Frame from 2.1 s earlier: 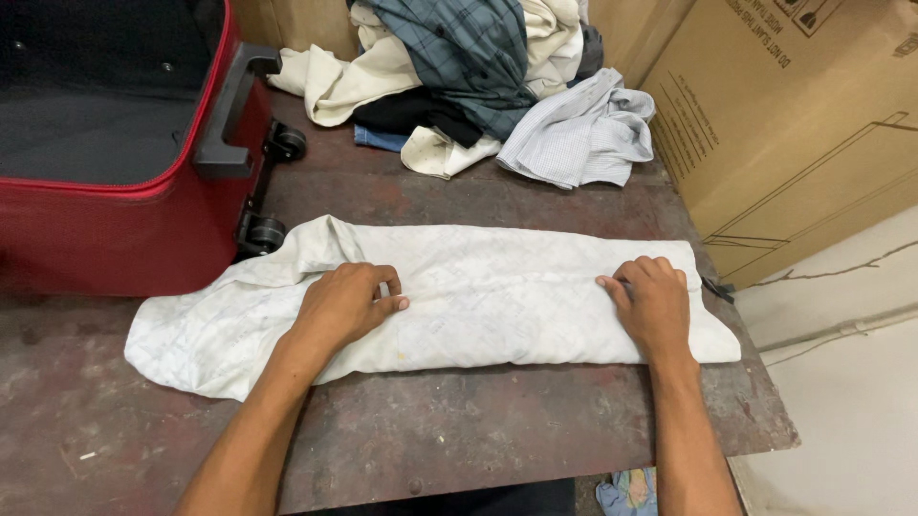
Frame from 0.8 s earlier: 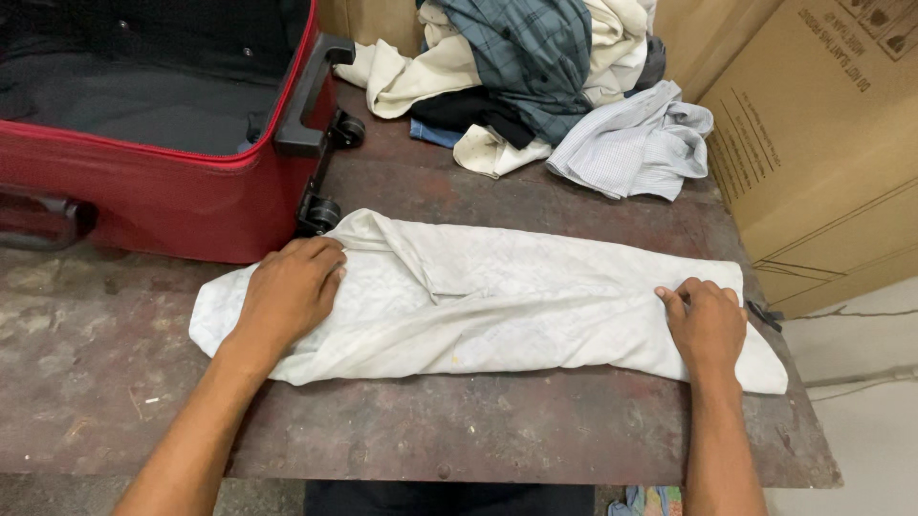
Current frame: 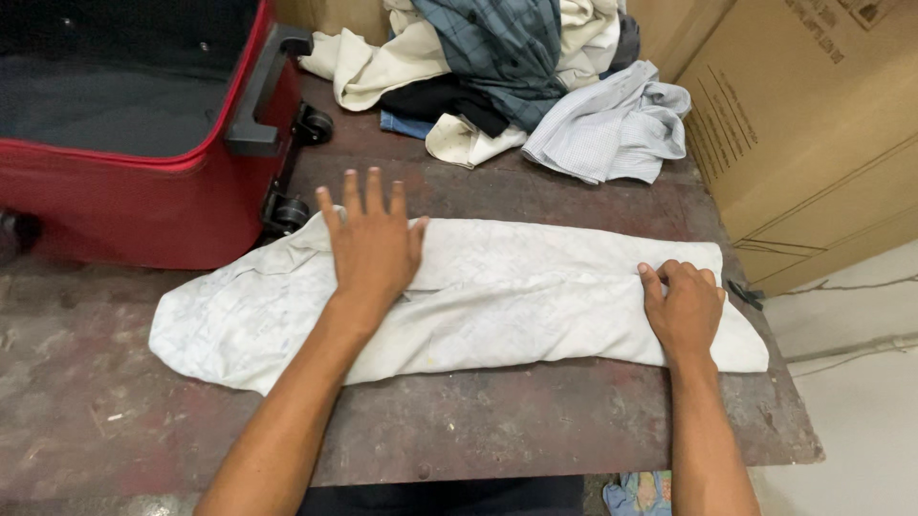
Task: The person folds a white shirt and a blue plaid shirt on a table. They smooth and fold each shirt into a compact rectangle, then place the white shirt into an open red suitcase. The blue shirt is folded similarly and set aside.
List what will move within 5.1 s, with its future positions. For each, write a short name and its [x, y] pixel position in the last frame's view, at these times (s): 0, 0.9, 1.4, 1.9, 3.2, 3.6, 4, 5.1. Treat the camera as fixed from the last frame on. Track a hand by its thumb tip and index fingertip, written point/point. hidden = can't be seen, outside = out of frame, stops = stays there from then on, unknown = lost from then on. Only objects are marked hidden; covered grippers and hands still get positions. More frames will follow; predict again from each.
white shirt: [452, 297] [450, 300] [458, 304] [455, 307] [456, 305] [461, 306] [466, 286] [478, 304]
left hand: [425, 220]/[399, 183] [401, 215]/[368, 177] [453, 256]/[442, 237] [467, 279]/[450, 243] [471, 278]/[457, 235] [474, 288]/[454, 234] [474, 302]/[463, 238] [489, 273]/[482, 278]
right hand: [640, 268]/[658, 281] [639, 270]/[655, 282] [641, 272]/[657, 283] [640, 271]/[655, 281] [698, 253]/[720, 252] [594, 300]/[600, 291] [598, 301]/[600, 283] [615, 293]/[615, 288]

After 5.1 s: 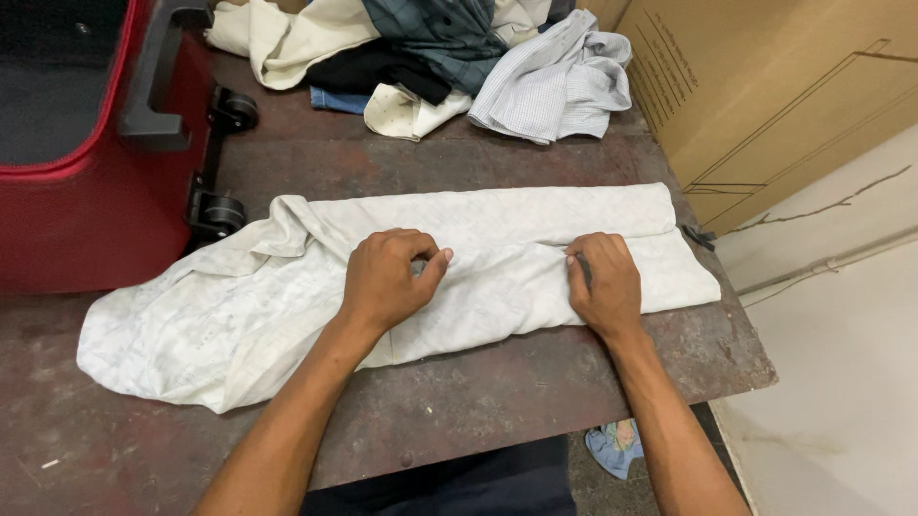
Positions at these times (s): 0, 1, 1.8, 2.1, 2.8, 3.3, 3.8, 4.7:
white shirt: [438, 287] [434, 286] [450, 279] [461, 270] [464, 272] [435, 281] [429, 277] [425, 273]
left hand: [444, 255]/[438, 260] [431, 239]/[432, 235] [441, 282]/[447, 271] [457, 289]/[445, 277] [448, 279]/[475, 255] [577, 269]/[556, 220] [574, 273]/[550, 224] [584, 264]/[558, 223]
right hand: [573, 260]/[572, 255] [531, 296]/[524, 275] [650, 233]/[647, 222] [656, 239]/[657, 225] [608, 250]/[611, 246] [604, 257]/[607, 249] [656, 244]/[693, 232] [672, 226]/[692, 224]

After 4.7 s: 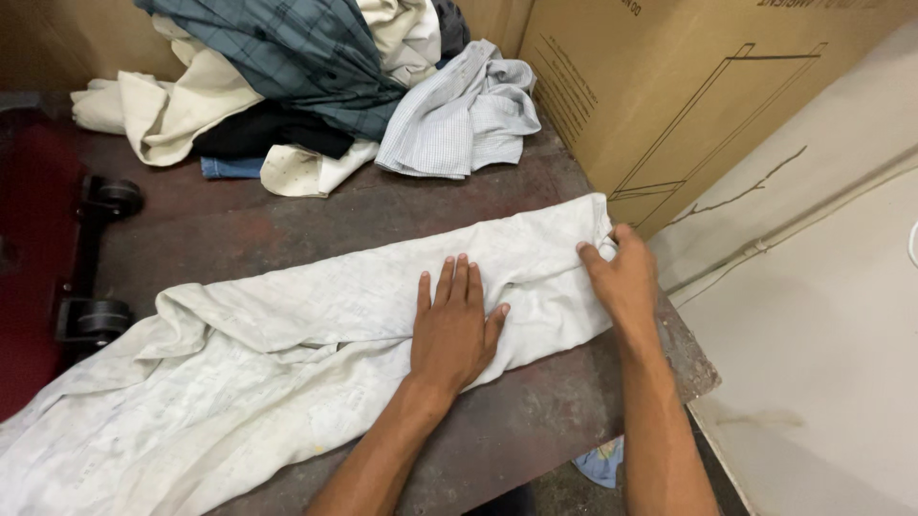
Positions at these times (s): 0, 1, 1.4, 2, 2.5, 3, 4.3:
white shirt: [344, 341] [222, 393] [213, 402] [225, 396] stops
left hand: [502, 306]/[472, 266] [336, 306]/[340, 291] [308, 305]/[304, 277] [388, 343]/[349, 287] [386, 367]/[332, 296] [383, 367]/[326, 300] [381, 369]/[324, 302]
right hand: [584, 251]/[604, 245] [376, 300]/[379, 275] [392, 331]/[388, 279] [392, 335]/[387, 285] [403, 337]/[405, 279] [477, 290]/[470, 287] [448, 311]/[464, 300]

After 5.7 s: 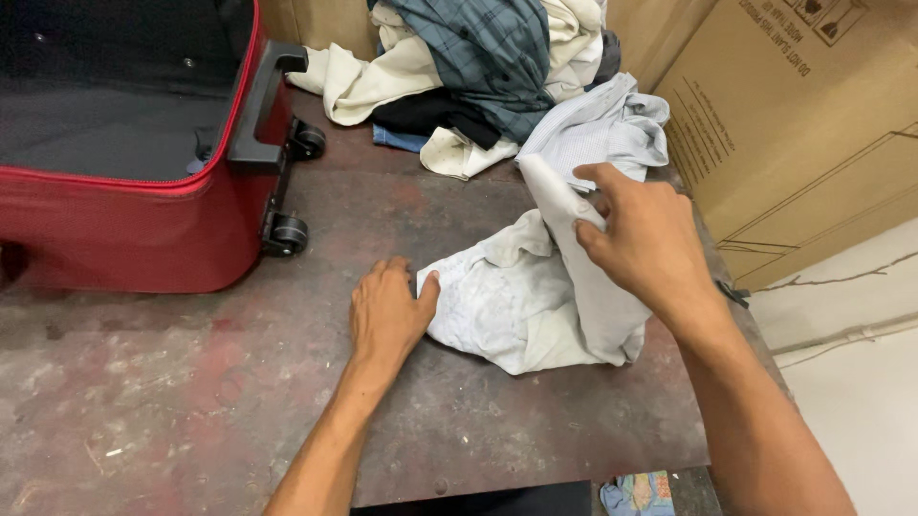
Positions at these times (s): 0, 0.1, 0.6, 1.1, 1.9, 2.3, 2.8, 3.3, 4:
white shirt: [538, 294] [534, 291] [542, 294] [547, 271] [503, 284] [497, 298] [484, 321] [492, 313] [499, 317]
left hand: [437, 273]/[413, 270] [445, 286]/[413, 290] [462, 298]/[455, 294] [442, 272]/[434, 264] [371, 241]/[385, 227] [373, 226]/[405, 237] [426, 263]/[419, 260] [444, 277]/[435, 275] [487, 272]/[500, 239]
right hand: [583, 226]/[584, 172] [571, 227]/[570, 175] [562, 240]/[563, 190] [475, 312]/[479, 279] [524, 307]/[524, 277] [571, 222]/[561, 206] [548, 261]/[560, 263] [553, 260]/[561, 246] [529, 259]/[528, 245]

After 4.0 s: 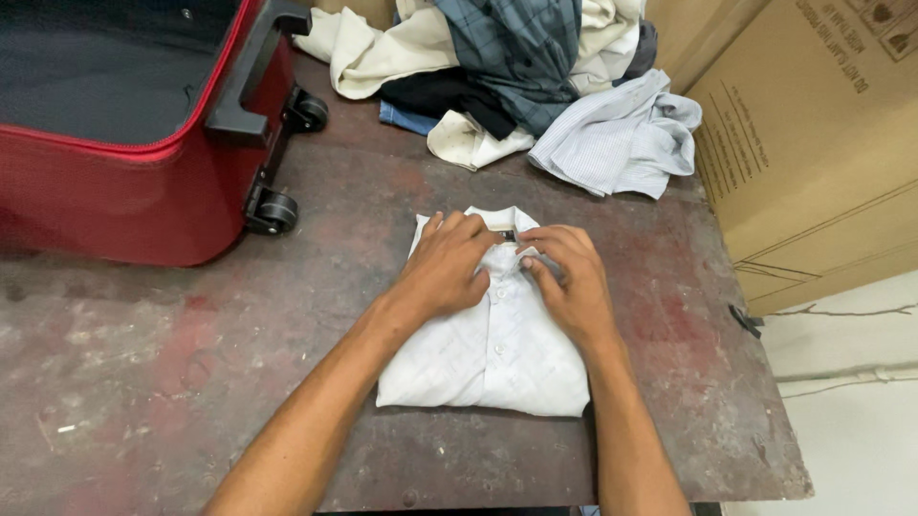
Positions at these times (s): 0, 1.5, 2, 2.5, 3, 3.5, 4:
left hand: [481, 273]/[497, 241] [474, 264]/[487, 262] [451, 218]/[450, 215] [447, 244]/[449, 231] [471, 251]/[457, 247] [472, 239]/[462, 233] [464, 235]/[448, 220]
right hand: [525, 265]/[526, 250] [509, 300]/[514, 288] [539, 243]/[546, 240] [532, 256]/[525, 233] [526, 258]/[532, 251] [526, 246]/[540, 244] [559, 246]/[563, 232]

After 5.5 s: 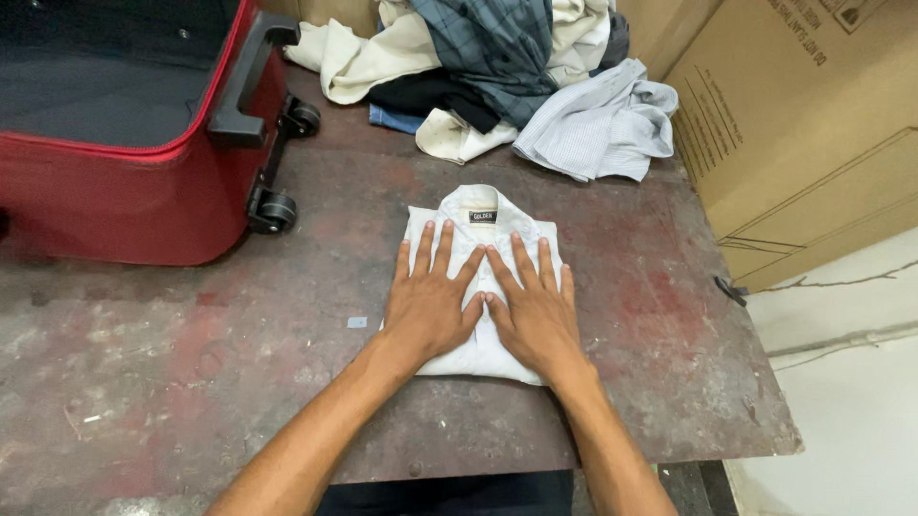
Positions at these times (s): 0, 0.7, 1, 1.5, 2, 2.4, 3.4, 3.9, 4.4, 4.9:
white shirt: [478, 284] [474, 285] [467, 280] [471, 274] [472, 274] [468, 276] [471, 272] stops
left hand: [481, 299]/[480, 247] [472, 278]/[463, 227] [439, 247]/[398, 207] [409, 234]/[391, 233] [403, 247]/[413, 227] [408, 237]/[417, 227] [405, 226]/[406, 209] [388, 229]/[399, 206] [443, 263]/[449, 228] [462, 273]/[458, 226]
right hand: [489, 300]/[491, 251] [489, 296]/[489, 249] [487, 286]/[489, 239] [535, 247]/[553, 228] [547, 251]/[547, 251] [555, 244]/[539, 245] [551, 241]/[560, 231] [548, 242]/[564, 236] [491, 277]/[512, 243] [483, 282]/[512, 234]

